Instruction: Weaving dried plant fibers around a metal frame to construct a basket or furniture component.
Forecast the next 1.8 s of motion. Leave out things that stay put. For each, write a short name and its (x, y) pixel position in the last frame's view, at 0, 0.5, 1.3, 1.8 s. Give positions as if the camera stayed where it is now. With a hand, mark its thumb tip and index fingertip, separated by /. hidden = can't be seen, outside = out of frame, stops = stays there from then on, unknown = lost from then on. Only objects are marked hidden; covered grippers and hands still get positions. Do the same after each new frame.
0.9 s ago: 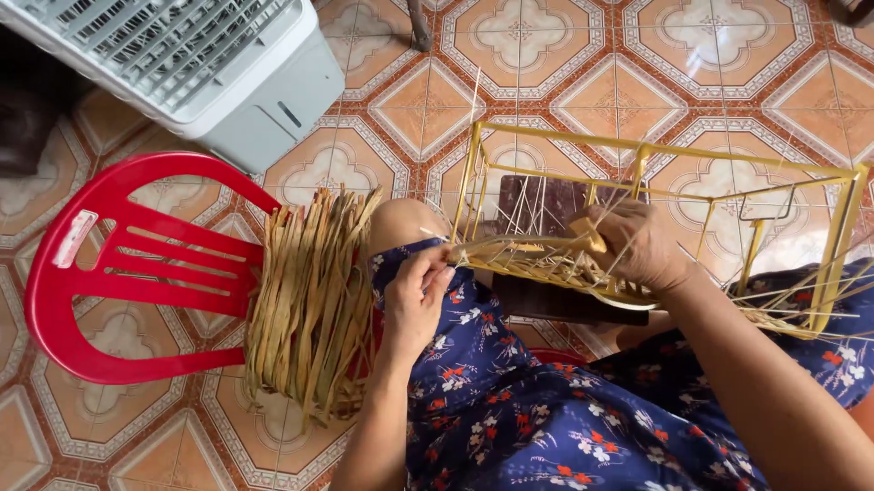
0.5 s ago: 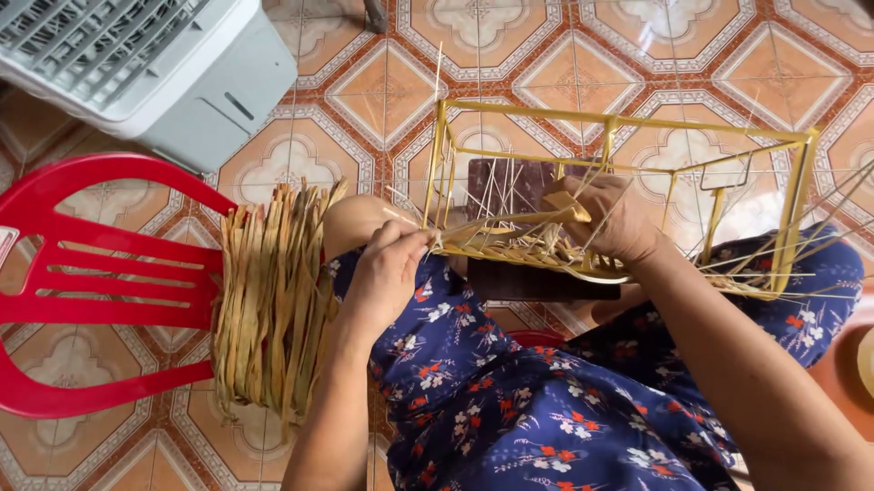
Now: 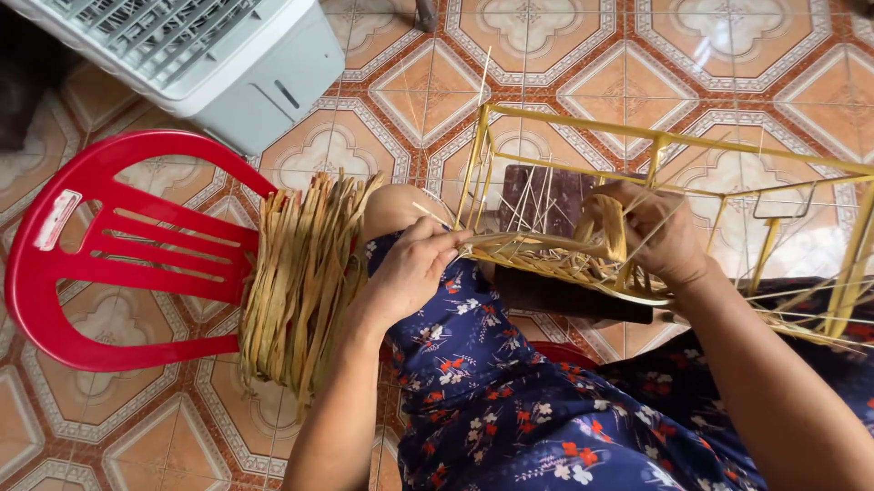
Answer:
long dried fiber weaving strand: (609, 232) (695, 100) (609, 166) (626, 200)
left hand: (455, 251)/(468, 232) (457, 251)/(458, 243) (459, 260)/(461, 258) (469, 292)/(464, 274)
right hand: (595, 213)/(592, 202) (726, 58)/(699, 75) (553, 143)/(553, 147) (497, 239)/(492, 239)

